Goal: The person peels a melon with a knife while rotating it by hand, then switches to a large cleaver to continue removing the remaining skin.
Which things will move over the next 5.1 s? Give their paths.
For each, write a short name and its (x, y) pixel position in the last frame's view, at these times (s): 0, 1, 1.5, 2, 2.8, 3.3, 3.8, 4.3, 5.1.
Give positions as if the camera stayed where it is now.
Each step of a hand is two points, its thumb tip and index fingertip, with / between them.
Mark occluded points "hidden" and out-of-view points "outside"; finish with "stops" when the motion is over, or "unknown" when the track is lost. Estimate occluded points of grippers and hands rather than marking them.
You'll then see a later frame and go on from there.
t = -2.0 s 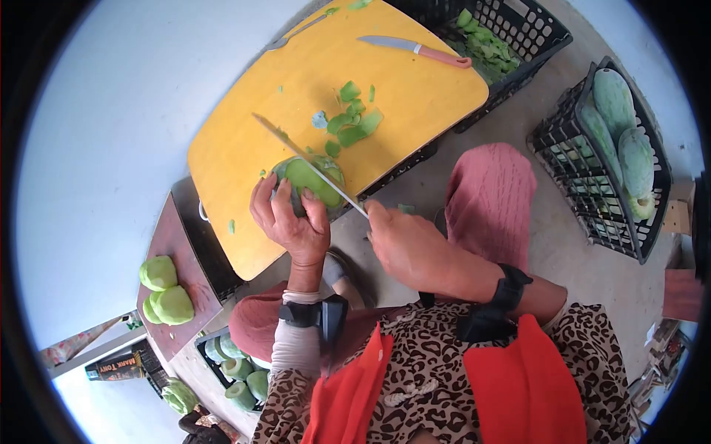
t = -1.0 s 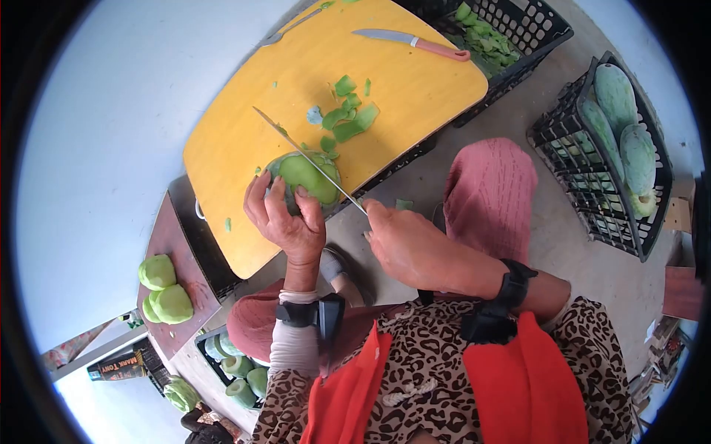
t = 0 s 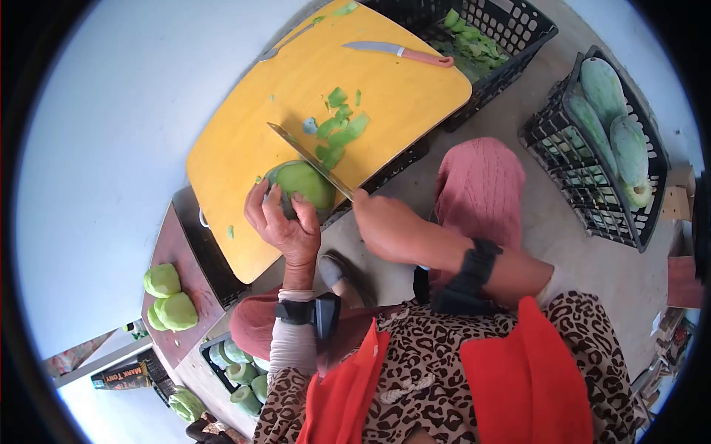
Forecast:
large steel cleaver: (312, 162) (277, 170) (279, 186) (257, 176) (260, 168) (297, 149) (281, 162) stops
left hand: (296, 196)/(279, 187) (298, 192)/(266, 172) (289, 185)/(278, 185) (283, 192)/(278, 185) stops
right hand: (370, 224)/(368, 212) (367, 229)/(357, 199) (377, 225)/(362, 195) (335, 210)/(325, 183) (339, 208)/(334, 190) (369, 199)/(365, 183) (361, 214)/(357, 197) stops

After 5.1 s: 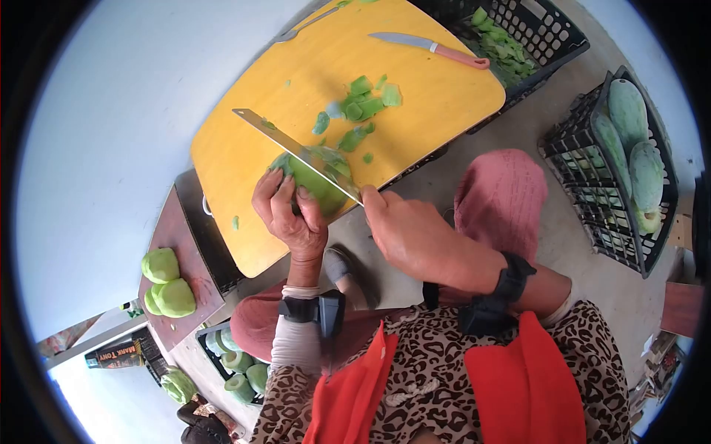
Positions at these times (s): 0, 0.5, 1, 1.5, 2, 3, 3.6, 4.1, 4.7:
large steel cleaver: (301, 155) (307, 182) (312, 170) (301, 158) (305, 156) (316, 149) (340, 137) (381, 90) (313, 167)
pile of green peel scraps: (364, 100) (364, 100) (364, 100) (364, 100) (364, 100) (364, 100) (366, 101) (402, 70) (409, 70)
right hand: (379, 223)/(378, 204) (398, 249)/(390, 217) (398, 242)/(392, 210) (382, 226)/(381, 206) (387, 227)/(386, 210) (382, 231)/(382, 215) (391, 215)/(399, 202) (416, 179)/(427, 168) (362, 272)/(363, 226)

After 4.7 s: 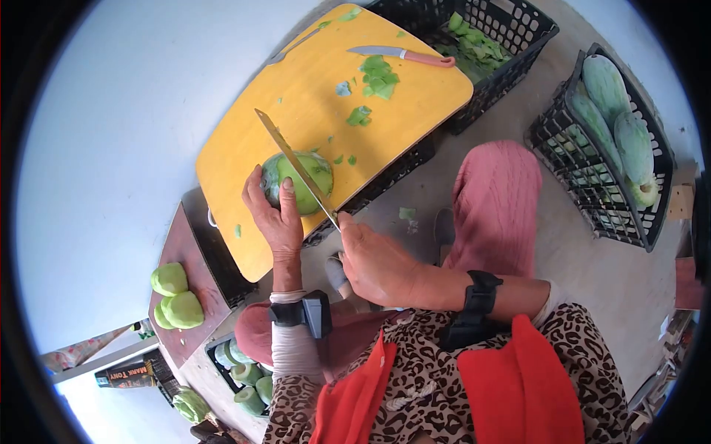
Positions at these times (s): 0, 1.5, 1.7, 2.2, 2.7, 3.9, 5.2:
large steel cleaver: (299, 168) (328, 158) (347, 133) (290, 171) (282, 166) (301, 162) (310, 158)
left hand: (288, 181)/(259, 170) (300, 180)/(267, 176) (294, 186)/(264, 176) (301, 181)/(259, 177) (301, 187)/(261, 178) stops
right hand: (349, 260)/(348, 218) (384, 222)/(381, 209) (403, 199)/(401, 186) (374, 231)/(360, 199) (362, 221)/(358, 202) (368, 224)/(366, 212) (372, 227)/(369, 214)

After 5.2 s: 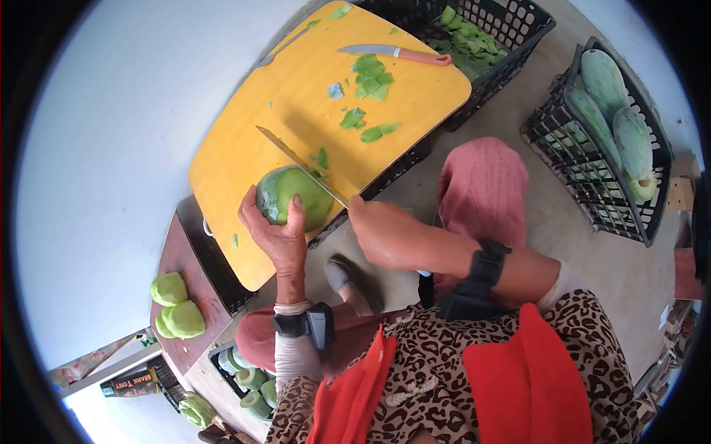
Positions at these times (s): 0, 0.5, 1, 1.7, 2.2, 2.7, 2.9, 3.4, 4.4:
large steel cleaver: (304, 166) (320, 172) (308, 160) (275, 198) (265, 192) (268, 192) (273, 193) (261, 185) (264, 185)
left hand: (295, 198)/(254, 189) (294, 198)/(253, 187) (293, 193)/(249, 189) (290, 199)/(266, 188) (294, 198)/(274, 187) (292, 194)/(268, 185) (292, 194)/(270, 185) (291, 196)/(273, 189) (296, 200)/(279, 195)
right hand: (371, 236)/(367, 222) (387, 225)/(385, 215) (356, 216)/(367, 204) (376, 251)/(355, 214) (357, 238)/(337, 200) (357, 232)/(335, 194) (366, 235)/(345, 197) (346, 224)/(325, 185) (345, 226)/(328, 188)

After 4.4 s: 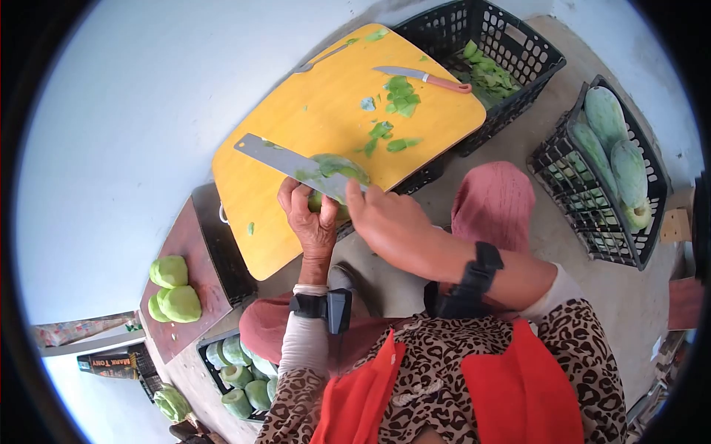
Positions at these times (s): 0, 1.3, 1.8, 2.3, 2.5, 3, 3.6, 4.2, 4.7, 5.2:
large steel cleaver: (302, 170) (326, 169) (321, 159) (337, 152) (337, 163) (338, 167) (336, 153) (329, 150) (341, 144) (341, 158)
left hand: (325, 192)/(310, 184) (339, 184)/(324, 171) (337, 186)/(327, 172) (335, 186)/(325, 172) stops
right hand: (369, 217)/(359, 181) (399, 236)/(390, 199) (389, 223)/(381, 196) (395, 221)/(390, 192) (398, 240)/(392, 206) (401, 239)/(397, 209) (393, 233)/(388, 191) (383, 226)/(374, 183) (386, 210)/(382, 176) (386, 244)/(385, 205)

